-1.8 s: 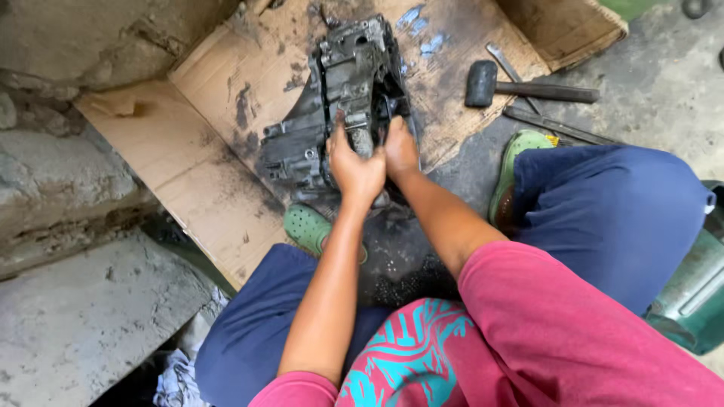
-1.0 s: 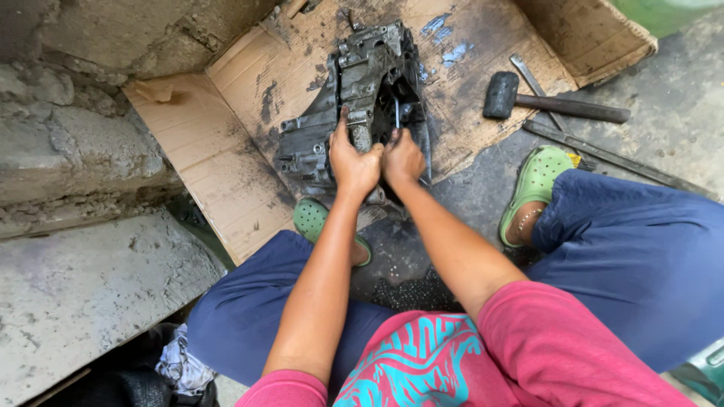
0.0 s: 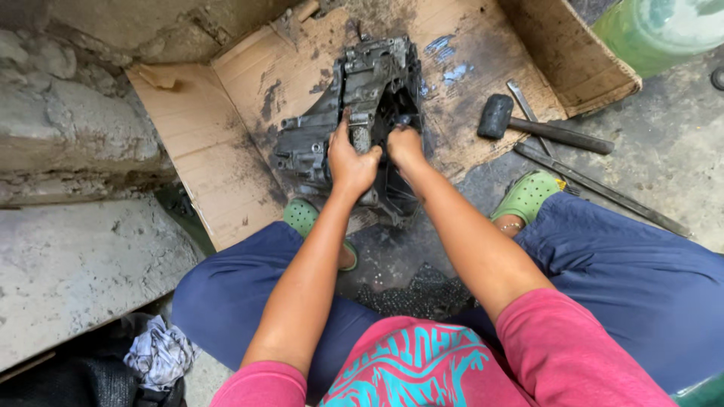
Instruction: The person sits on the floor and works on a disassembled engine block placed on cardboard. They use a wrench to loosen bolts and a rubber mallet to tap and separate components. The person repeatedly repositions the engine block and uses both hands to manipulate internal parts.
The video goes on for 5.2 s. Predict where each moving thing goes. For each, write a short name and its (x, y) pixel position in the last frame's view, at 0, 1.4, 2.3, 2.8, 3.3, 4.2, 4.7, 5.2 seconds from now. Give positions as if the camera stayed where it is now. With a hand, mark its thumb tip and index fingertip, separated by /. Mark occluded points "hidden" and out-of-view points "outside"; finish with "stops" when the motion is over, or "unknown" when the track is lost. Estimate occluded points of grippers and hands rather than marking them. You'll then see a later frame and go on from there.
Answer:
grey metal engine block housing: (355, 124) (372, 102) (371, 108) (364, 109) (366, 112) (381, 104) (378, 106) (393, 127)
long L-shaped hex key: (402, 124) (394, 123) (395, 129) (398, 123) (402, 122) (400, 143) (412, 110) (434, 117)
left hand: (377, 149)/(344, 108) (378, 140)/(350, 102) (378, 136)/(351, 110) (378, 136)/(350, 109) (379, 134)/(351, 109) (381, 133)/(359, 106) stops
right hand: (398, 119)/(393, 126) (383, 120)/(390, 123) (391, 125)/(377, 140) (397, 132)/(394, 143) (406, 133)/(404, 145) (403, 133)/(401, 142) (414, 112)/(408, 125) (436, 119)/(432, 119)

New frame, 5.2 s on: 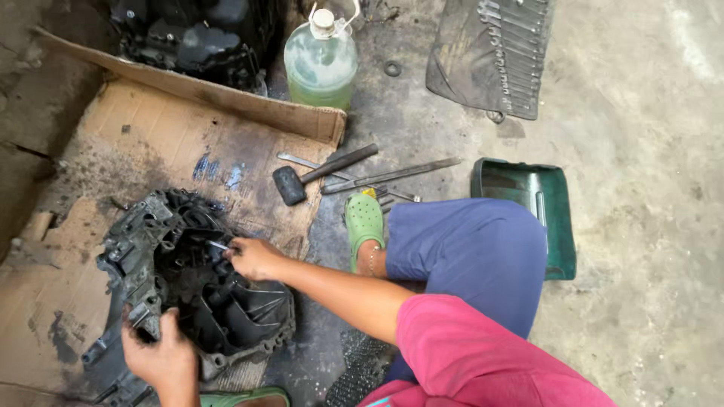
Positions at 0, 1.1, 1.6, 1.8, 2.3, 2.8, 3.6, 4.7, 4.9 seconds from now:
grey metal engine block housing: (187, 288) (199, 286) (224, 282) (212, 286) (201, 282) (204, 283) (187, 293) (140, 322) (137, 326)
long L-shaped hex key: (222, 246) (217, 254) (246, 214) (257, 220) (251, 224) (257, 226) (218, 258) (203, 303) (204, 309)
left hand: (171, 309)/(136, 303) (142, 324)/(134, 320) (153, 316)/(153, 311) (147, 323)/(144, 320) (146, 327)/(140, 321) (142, 330)/(140, 325) (162, 305)/(113, 314) (157, 317)/(106, 320) (156, 318)/(106, 321)
right hand: (224, 248)/(223, 247) (204, 233)/(214, 238) (248, 196)/(236, 210) (258, 198)/(250, 211) (250, 201)/(240, 212) (258, 205)/(248, 213) (206, 249)/(203, 249) (155, 263)/(158, 276) (147, 268)/(153, 275)

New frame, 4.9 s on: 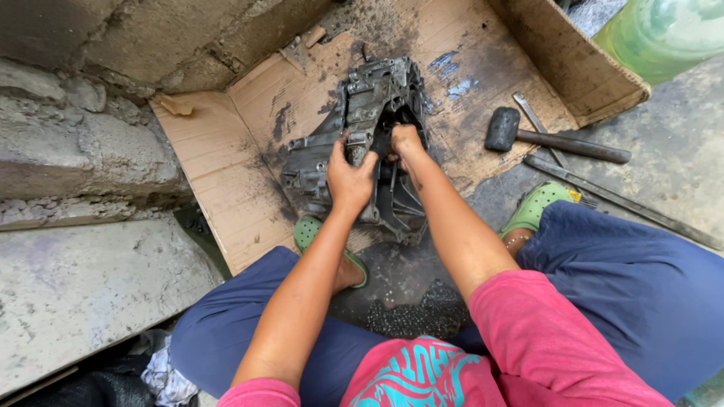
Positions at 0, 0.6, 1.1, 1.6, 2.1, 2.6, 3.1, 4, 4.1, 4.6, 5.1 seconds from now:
long L-shaped hex key: (394, 172) (403, 162) (401, 170) (396, 127) (399, 143) (400, 138) (400, 138) (395, 133) (392, 132) hidden hidden
left hand: (374, 151)/(346, 129) (376, 151)/(346, 131) (377, 153)/(347, 131) (376, 151)/(346, 129) (375, 151)/(346, 130) (374, 154)/(346, 131) (374, 152)/(346, 129) (384, 155)/(385, 146) (386, 143)/(387, 138) (395, 142)/(387, 136) (371, 134)/(348, 114)
right hand: (384, 113)/(384, 121) (385, 134)/(385, 147) (382, 104)/(382, 125) (385, 107)/(390, 115) (394, 162)/(405, 163) (397, 140)/(398, 140) (399, 139)/(391, 149) (385, 118)/(384, 131) (383, 113)/(387, 131) (386, 102)/(375, 111) (400, 104)/(390, 119)

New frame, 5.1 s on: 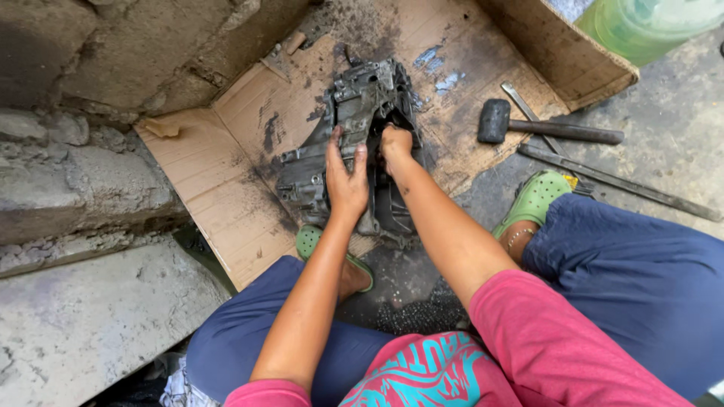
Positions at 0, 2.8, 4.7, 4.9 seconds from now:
grey metal engine block housing: (355, 149) (551, 114) stops
right hand: (388, 112)/(379, 127) outside outside outside

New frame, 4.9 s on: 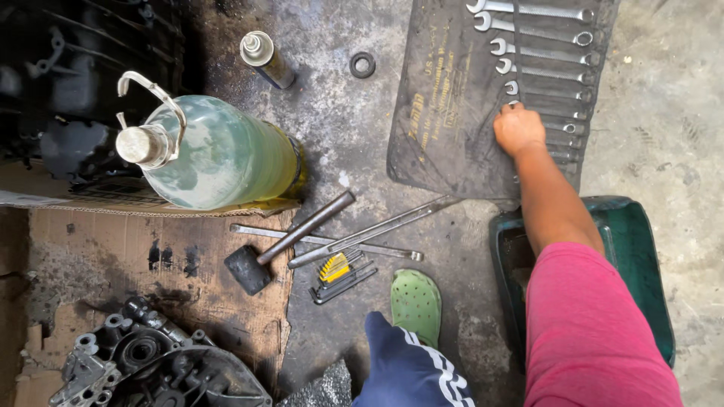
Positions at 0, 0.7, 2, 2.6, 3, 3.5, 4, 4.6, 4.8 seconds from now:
grey metal engine block housing: (158, 364) outside outside outside outside outside outside outside outside
silver combination wrench: (545, 112) (418, 121) outside outside outside outside outside outside outside
right hand: (500, 122)/(503, 122) (421, 131)/(423, 124) outside outside outside outside outside outside outside

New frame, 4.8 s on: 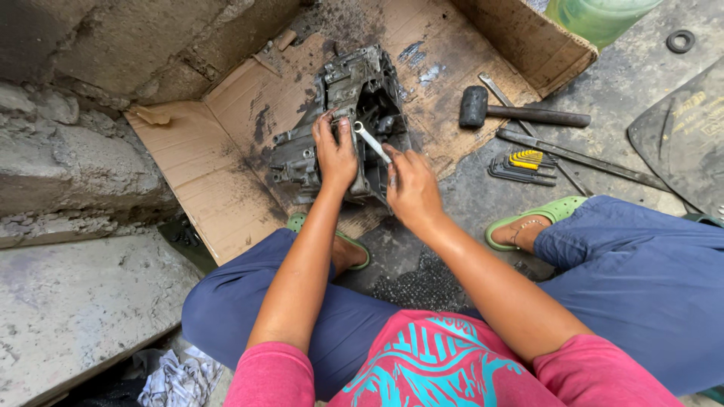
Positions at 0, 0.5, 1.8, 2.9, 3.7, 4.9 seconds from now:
grey metal engine block housing: (344, 129) (345, 130) (343, 124) (339, 129) (353, 123) (328, 136)
long L-shaped hex key: hidden hidden hidden (433, 153) (443, 152) (379, 137)
silver combination wrench: (374, 145) (369, 142) (381, 137) (468, 146) (454, 169) (576, 76)
left hand: (344, 122)/(335, 112) (344, 120)/(334, 111) (354, 123)/(337, 112) (363, 125)/(340, 113) (361, 135)/(338, 117) (447, 126)/(442, 119)
right hand: (393, 167)/(386, 144) (379, 164)/(376, 143) (385, 154)/(388, 143) (443, 105)/(454, 111) (438, 164)/(450, 167) (717, 22)/(647, 60)

